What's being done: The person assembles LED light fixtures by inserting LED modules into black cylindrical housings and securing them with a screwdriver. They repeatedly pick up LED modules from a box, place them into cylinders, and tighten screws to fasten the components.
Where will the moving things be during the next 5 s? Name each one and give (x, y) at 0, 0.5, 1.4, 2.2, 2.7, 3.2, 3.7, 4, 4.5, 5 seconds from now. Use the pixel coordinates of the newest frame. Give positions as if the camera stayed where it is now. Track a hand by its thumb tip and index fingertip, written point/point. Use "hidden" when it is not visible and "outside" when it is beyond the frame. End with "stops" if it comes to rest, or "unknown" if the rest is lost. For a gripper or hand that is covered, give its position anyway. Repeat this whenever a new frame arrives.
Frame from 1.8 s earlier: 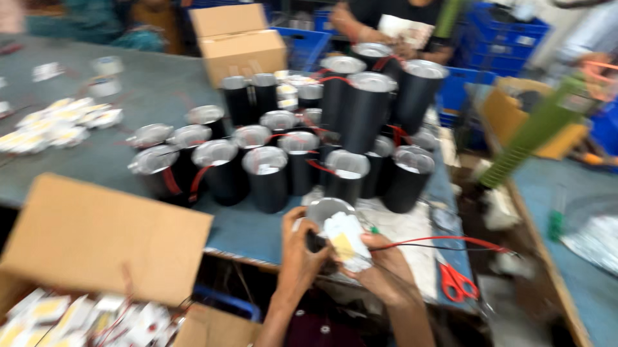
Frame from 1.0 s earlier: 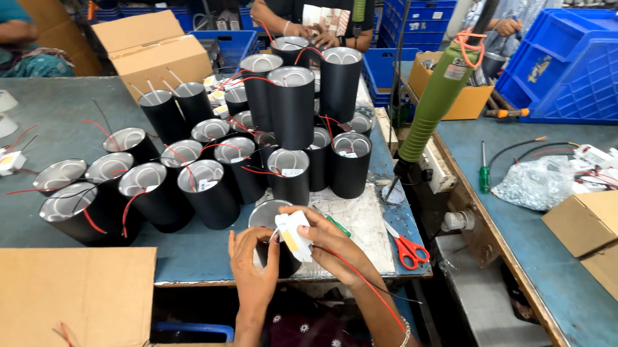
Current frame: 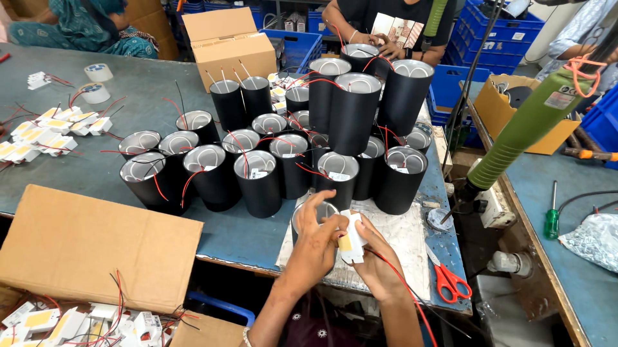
black cylindrical housing: (309, 224) (309, 224) (309, 224) (309, 224) (309, 224) (308, 254) (314, 245) (312, 249) (302, 261) (304, 258)
white LED module with wires: (351, 237) (351, 239) (356, 242) (353, 238) (340, 232) (322, 228) (308, 223) (309, 233) (296, 255) hidden
yellow adhesive backing: (345, 243) (340, 256) hidden hidden hidden hidden hidden hidden hidden hidden
left hand: (337, 235)/(345, 226) (328, 269)/(331, 265) (275, 255)/(268, 249) (279, 269)/(271, 262) (300, 247)/(294, 226) (294, 228)/(290, 226) (323, 273)/(286, 216) (330, 278)/(291, 228) (330, 283)/(282, 245) (330, 285)/(282, 248)
right hand: (363, 225)/(346, 214) (367, 226)/(346, 218) (373, 229)/(351, 222) (372, 227)/(351, 218) (354, 222)/(336, 213) (321, 235)/(314, 219) (312, 228)/(311, 213) (310, 240)/(308, 223) (299, 268)/(293, 246) (302, 272)/(296, 250)

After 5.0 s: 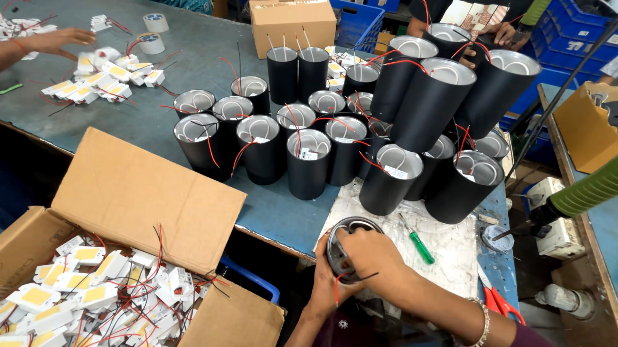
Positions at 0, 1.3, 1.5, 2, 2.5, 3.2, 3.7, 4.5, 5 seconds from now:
black cylindrical housing: (348, 248) (351, 240) (335, 228) (270, 30) (283, 90) (288, 92) stops
white LED module with wires: hidden (356, 228) (345, 206) hidden hidden hidden hidden hidden hidden
black cylindrical housing: (282, 74) (282, 74) (282, 74) (282, 74) (282, 74) (282, 74) (279, 49) (311, 217) (315, 211)
left hand: (371, 281)/(326, 233) (275, 197)/(276, 195) (274, 198)/(275, 197) (272, 190)/(273, 189) (273, 190)/(273, 190) (273, 192)/(273, 191) (272, 192)/(273, 192) (270, 226)/(276, 226) (188, 282)/(162, 285)
right hand: (347, 263)/(344, 239) (365, 261)/(359, 237) (358, 237)/(355, 208) (274, 38)/(279, 20) (286, 98)/(285, 86) (285, 64)/(279, 54) (284, 54)/(283, 52) (348, 203)/(346, 197) (347, 217)/(347, 212)

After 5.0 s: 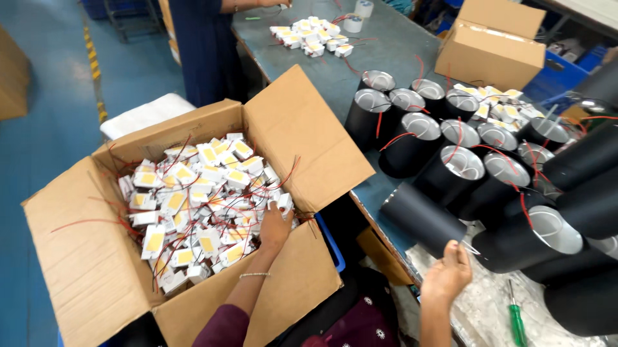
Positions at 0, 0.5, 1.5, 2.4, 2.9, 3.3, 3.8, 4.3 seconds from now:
white LED module with wires: (283, 203) (287, 214) (458, 293) (471, 281) (473, 279) (470, 282) stops
green-handled screwdriver: (516, 318) (516, 318) (516, 318) (516, 318) (516, 318) (507, 311) (593, 338) (486, 295)
left hand: (290, 211)/(272, 201) (283, 206)/(282, 217) (455, 305)/(449, 288) (447, 277)/(450, 274) (451, 278)/(452, 275) (448, 283)/(447, 279) stops
right hand: (452, 245)/(453, 240) (437, 249)/(443, 242) (456, 308)/(477, 298) (448, 288)/(457, 279) (459, 286)/(462, 286) (495, 328)/(525, 328) outside (468, 288)/(475, 279)

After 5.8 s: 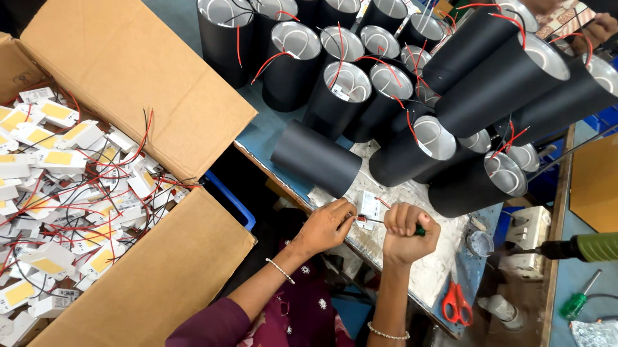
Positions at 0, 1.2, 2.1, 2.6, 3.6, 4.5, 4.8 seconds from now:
green-handled screwdriver: (406, 227) (403, 226) (399, 193) (383, 212) (402, 212) (385, 214) (382, 215)
left hand: (354, 220)/(353, 216) (357, 225)/(356, 220) (359, 215)/(358, 210) (352, 205)/(360, 186) (355, 213)/(358, 206) (357, 206)/(360, 198) (354, 206)/(357, 197)
right hand: (425, 217)/(412, 233) (415, 212)/(406, 232) (393, 179)/(389, 185) (367, 204)/(361, 211) (427, 185)/(412, 206) (368, 205)/(364, 211) (369, 207)/(368, 213)

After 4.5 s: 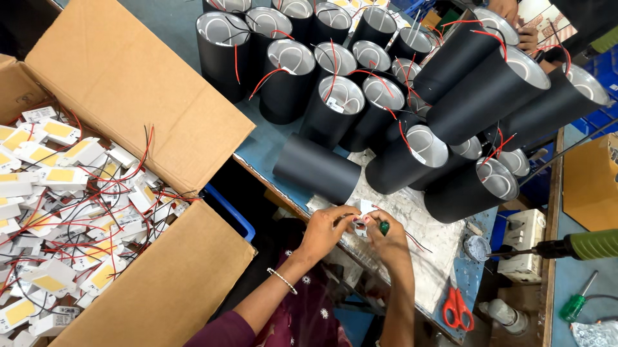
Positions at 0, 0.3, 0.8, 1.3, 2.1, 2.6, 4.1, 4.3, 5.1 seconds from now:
green-handled screwdriver: (382, 227) (381, 229) (377, 238) (410, 240) (392, 227) (402, 233) (480, 248) (477, 242) (551, 288)
left hand: (354, 218)/(358, 211) (351, 219)/(354, 210) (351, 222)/(354, 218) (348, 224)/(352, 218) (348, 226)/(351, 220) (346, 230)/(350, 228) (354, 230)/(355, 228) (348, 232)/(355, 225) (358, 205)/(355, 165)
right hand: (365, 217)/(362, 224) (366, 219)/(365, 225) (363, 223)/(362, 228) (441, 209)/(417, 234) (410, 206)/(401, 230) (412, 210)/(401, 234) (472, 240)/(463, 238) (446, 226)/(443, 222) (361, 225)/(379, 230)

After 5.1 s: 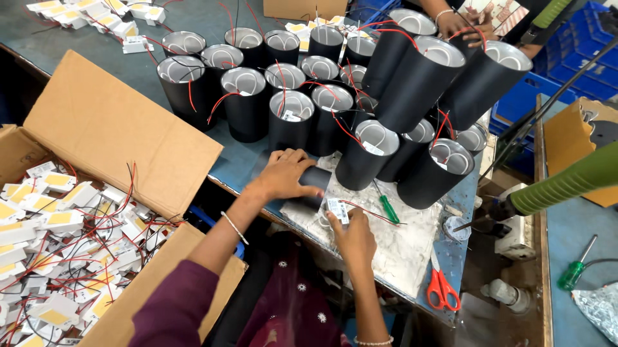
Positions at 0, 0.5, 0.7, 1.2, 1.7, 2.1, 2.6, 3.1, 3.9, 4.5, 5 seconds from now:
black cylindrical housing: (295, 179) (278, 199) (290, 197) (340, 199) (341, 202) (338, 205) stops
white LED module with wires: (337, 211) (350, 192) (368, 187) (382, 197) (377, 212) (365, 212) (359, 216) (357, 216) (355, 215) (353, 215) (357, 210)
yellow adhesive backing: hidden hidden hidden (383, 196) (377, 212) (366, 212) (359, 220) (356, 221) (291, 254) hidden hidden
left hand: (321, 196)/(314, 162) (296, 232)/(316, 177) (311, 230)/(302, 170) (365, 216)/(318, 188) (342, 203)/(339, 199) (346, 206)/(342, 192) (357, 215)/(361, 207) (348, 215)/(356, 208) (285, 252)/(291, 248) (286, 198)/(284, 197) (313, 246)/(313, 248)
right hand: (329, 214)/(349, 217) (344, 202)/(351, 196) (365, 199)/(362, 190) (394, 229)/(387, 185) (393, 213)/(390, 192) (391, 210)/(385, 195) (375, 212)/(375, 202) (375, 211)/(373, 206) (375, 209)/(373, 203) (373, 211)/(370, 203) (377, 202)/(370, 187)

